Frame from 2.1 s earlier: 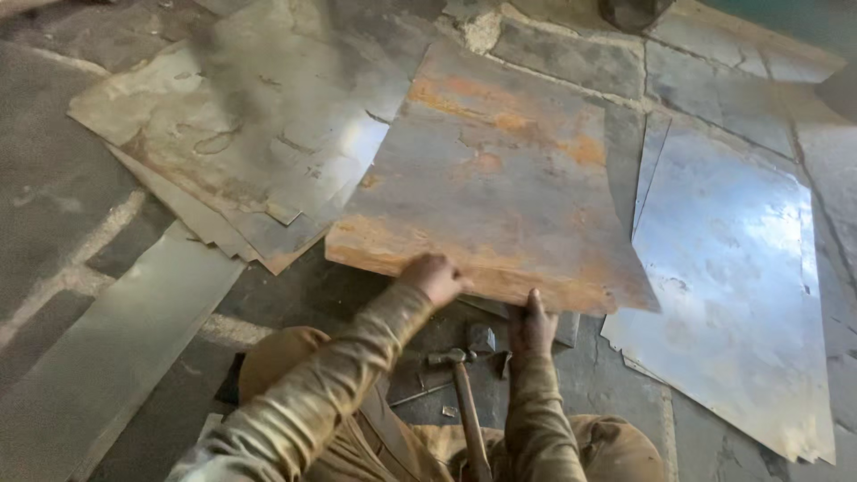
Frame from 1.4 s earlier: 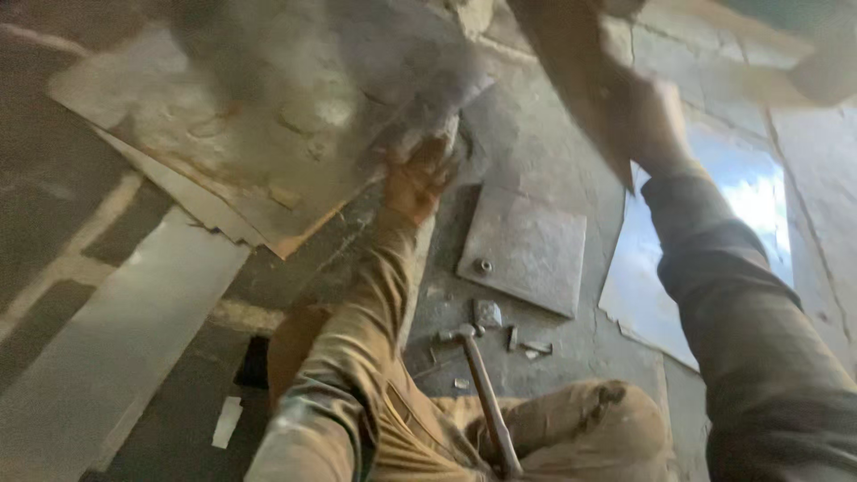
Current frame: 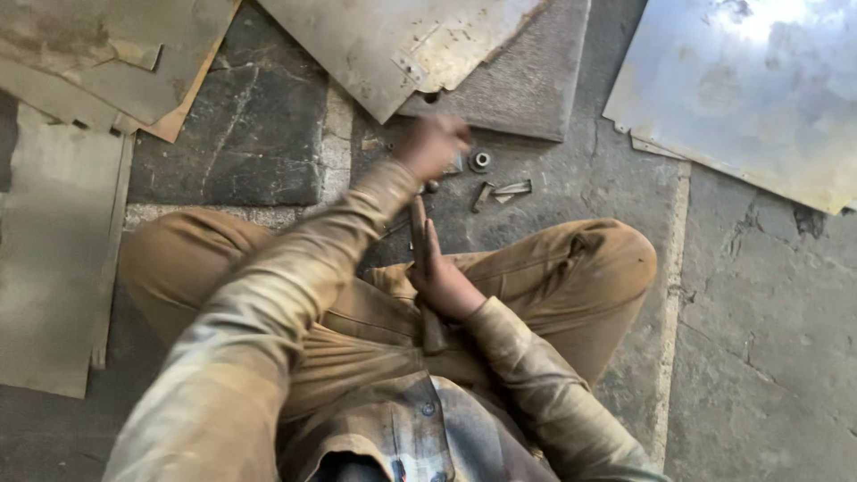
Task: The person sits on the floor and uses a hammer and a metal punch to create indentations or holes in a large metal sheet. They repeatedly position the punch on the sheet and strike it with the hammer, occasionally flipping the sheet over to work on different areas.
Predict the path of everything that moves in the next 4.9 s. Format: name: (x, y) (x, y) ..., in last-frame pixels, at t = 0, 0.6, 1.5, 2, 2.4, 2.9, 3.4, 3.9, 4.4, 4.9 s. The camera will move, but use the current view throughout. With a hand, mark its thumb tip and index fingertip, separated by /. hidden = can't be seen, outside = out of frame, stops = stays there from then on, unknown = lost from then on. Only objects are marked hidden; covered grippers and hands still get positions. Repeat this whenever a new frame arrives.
wooden-handled hammer: (423, 248) (453, 224) (441, 65) (564, 104) (637, 122) (708, 250) (781, 118) (618, 175) (504, 129) (442, 87)
tapered steel punch: (455, 134) (404, 50) (420, 66) (388, 143) (376, 152) stops
left hand: (466, 142)/(464, 131) (424, 53)/(419, 42) (429, 66)/(421, 59) (387, 135)/(382, 125) unknown
right hand: (413, 276)/(431, 227) (453, 261)/(455, 246) (472, 142)/(478, 79) (526, 170)/(552, 137) (622, 100)/(615, 113) (562, 85)/(582, 74) (669, 127)/(722, 102) (556, 165)/(565, 163) (494, 186)/(524, 136) (466, 139)/(480, 76)

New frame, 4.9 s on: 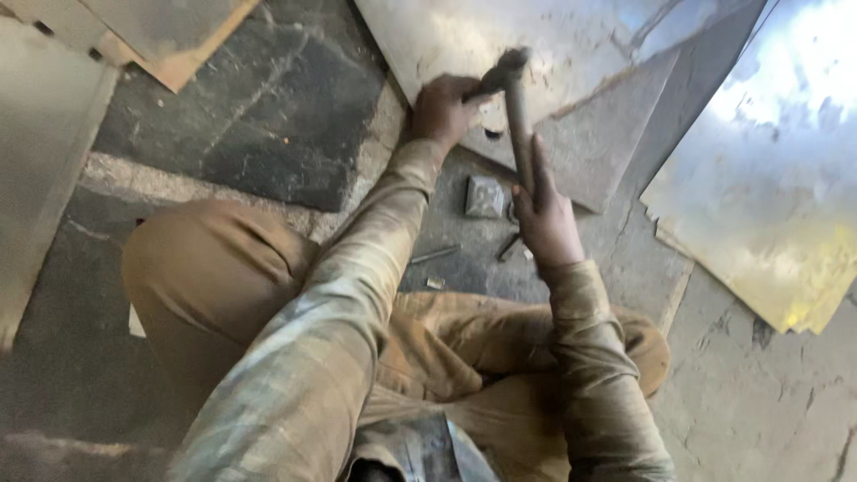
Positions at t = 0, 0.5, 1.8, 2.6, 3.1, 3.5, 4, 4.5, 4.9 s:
large metal sheet: (536, 33) (536, 33) (535, 3) outside outside outside (603, 125) outside outside
wooden-handled hammer: (518, 134) (537, 137) (474, 319) stops
short dark punch: (474, 94) (479, 43) hidden hidden hidden (376, 160) stops
left hand: (490, 99)/(484, 86) (477, 39)/(478, 44) (448, 88)/(422, 74) (424, 72)/(417, 62) (426, 73)/(420, 64) (498, 112)/(498, 134) outside (204, 43)/(180, 68) (457, 66)/(445, 80)
right hand: (522, 191)/(559, 135) (515, 205)/(551, 154) (396, 219)/(394, 208) (483, 99)/(467, 83) (491, 85)/(467, 76) (488, 126)/(462, 115) (629, 267)/(615, 252) (750, 136)/(746, 131) (624, 157)/(637, 132)

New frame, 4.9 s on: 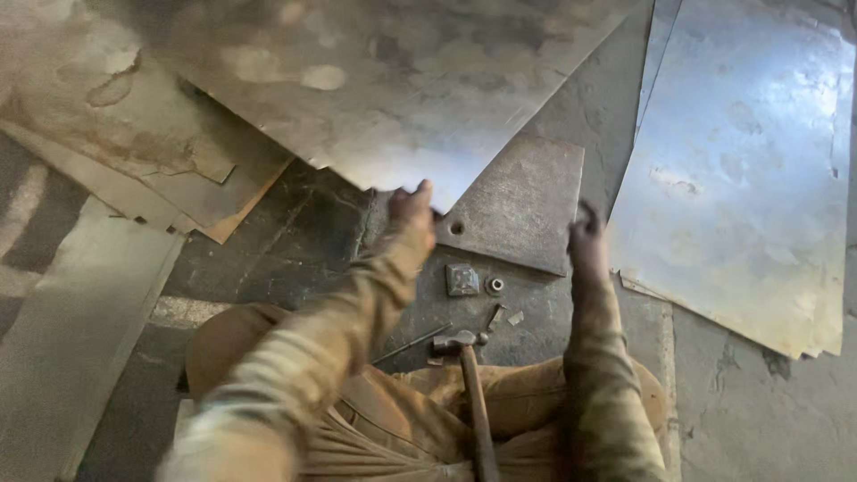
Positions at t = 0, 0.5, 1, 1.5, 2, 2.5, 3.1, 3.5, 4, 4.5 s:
large metal sheet: (395, 60) (434, 167) stops
wooden-handled hammer: (475, 395) (475, 395) (475, 401) (543, 320) (578, 254) (568, 274) (626, 295) (627, 298) (641, 305) (618, 269)
square metal block: (462, 280) (462, 280) (464, 278) (494, 237) (513, 229) (541, 236) (436, 277) stops
tapered steel punch: (400, 278) (400, 278) (400, 278) (400, 278) (400, 278) (400, 278) (409, 255) (415, 240) (515, 199) (517, 197)
left hand: (422, 189)/(418, 200) (479, 268)/(472, 266) (455, 294)/(451, 254) (493, 258)/(484, 223) (510, 251)/(502, 221) (534, 232)/(538, 225) (406, 258)/(406, 259) (409, 244)/(398, 235) (503, 209)/(503, 199) (506, 216)/(506, 208)
right hand: (577, 228)/(582, 207) (515, 306)/(514, 300) (456, 409)/(475, 357) (523, 379)/(558, 331) (546, 314)/(591, 278) (545, 309)/(593, 280) (568, 287)/(577, 281) (569, 290)/(581, 289) (579, 303)/(587, 308) (580, 313)/(598, 296)

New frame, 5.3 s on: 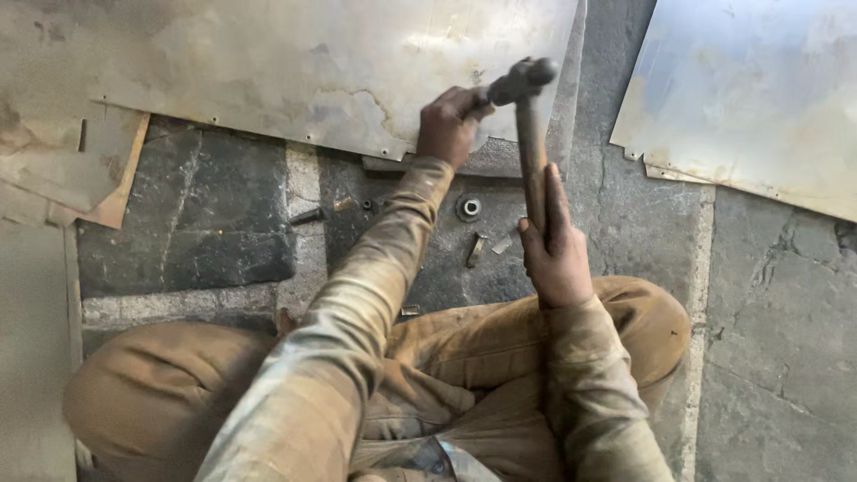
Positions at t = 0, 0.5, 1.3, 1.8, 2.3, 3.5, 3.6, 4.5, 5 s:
wooden-handled hammer: (533, 161) (564, 158) (527, 96) (655, 134) (662, 149) (645, 152) (635, 153) (616, 115) (556, 127)
tapered steel punch: (479, 102) (468, 43) (473, 52) (440, 206) hidden (434, 220) stops
small steel chisel: (477, 250) (477, 250) (477, 250) (477, 250) (476, 208) (476, 75) (476, 75) (476, 79) (468, 83)
left hand: (491, 103)/(485, 86) (471, 49)/(470, 35) (484, 58)/(481, 42) (428, 197)/(423, 188) (478, 206)/(471, 187) (474, 81)/(475, 67) (475, 85)/(476, 69) (483, 83)/(483, 72) (479, 88)/(480, 72)
right hand: (527, 220)/(562, 158) (544, 215)/(583, 162) (539, 178)/(588, 113) (590, 171)/(603, 158) (592, 170)/(607, 162) (604, 194)/(611, 181) (592, 199)/(599, 185) (582, 189)/(647, 113) (560, 188)/(591, 113)

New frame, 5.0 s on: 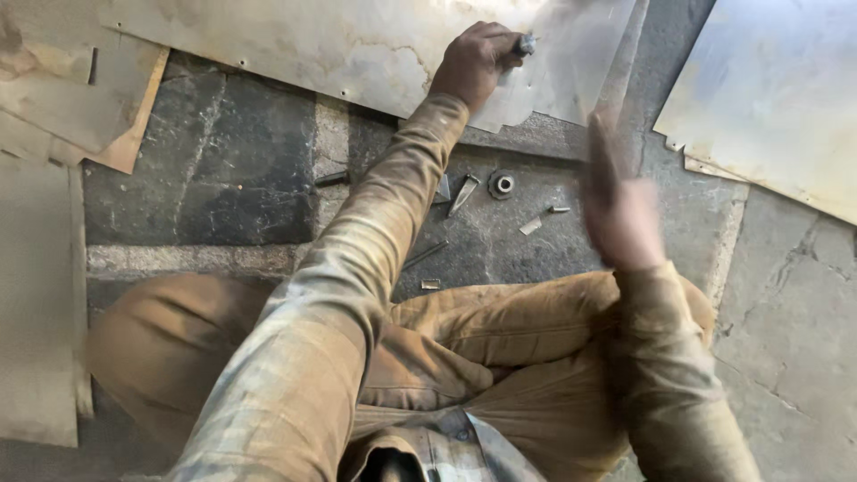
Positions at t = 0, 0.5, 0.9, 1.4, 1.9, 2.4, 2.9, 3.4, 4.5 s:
wooden-handled hammer: (609, 107) (847, 243) (614, 91) (803, 175) (803, 58) (601, 93) (848, 216) (685, 64) (825, 206)
small steel chisel: (521, 50) (515, 45) (515, 41) (507, 43) (509, 35) (497, 39) (495, 36) (495, 34) (481, 32)
left hand: (519, 58)/(523, 41) (514, 52)/(516, 37) (514, 45)/(512, 45) (506, 54)/(510, 38) (501, 43)/(504, 37) (498, 45)/(502, 33) (490, 43)/(495, 34) (493, 37)/(496, 31) (485, 38)/(489, 28)
right hand: (602, 172)/(651, 96) (753, 174)/outside (583, 180)/(639, 110) (681, 161)/(812, 76) (681, 184)/(797, 109) (576, 177)/(624, 109) (767, 175)/outside (616, 178)/(710, 96) (746, 161)/outside

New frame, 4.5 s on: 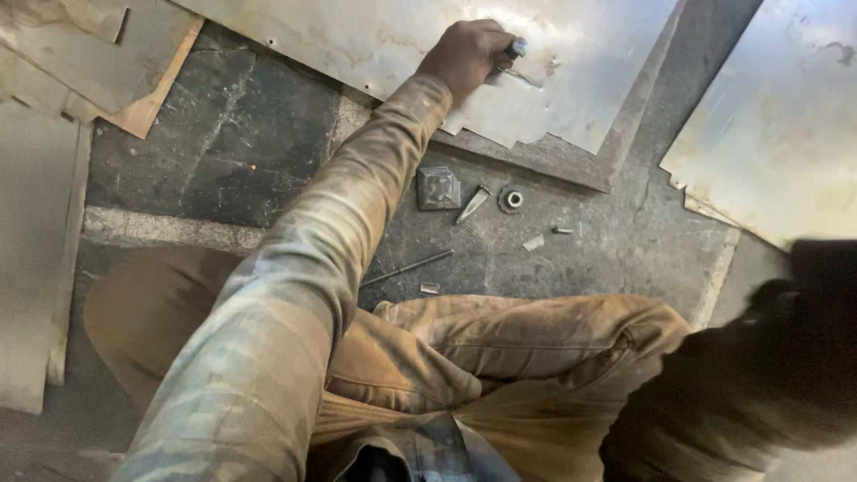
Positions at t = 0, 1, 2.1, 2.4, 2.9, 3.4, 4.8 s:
wooden-handled hammer: (823, 258) (617, 133) (681, 213) (789, 224) (705, 108) (764, 133) (520, 222)
small steel chisel: (513, 52) (511, 49) (550, 67) (550, 74) (539, 70) (536, 66) (477, 64)
left hand: (510, 58)/(516, 49) (506, 51)/(516, 44) (550, 79)/(550, 65) (546, 88)/(551, 71) (538, 77)/(541, 67) (531, 80)/(532, 63) (488, 69)/(474, 67)
right hand: (754, 207)/outside (576, 219)/(641, 152) (581, 262)/(615, 231) (693, 273)/(753, 238) (628, 198)/(717, 140) (622, 188)/(711, 137) (506, 270)/(535, 218)

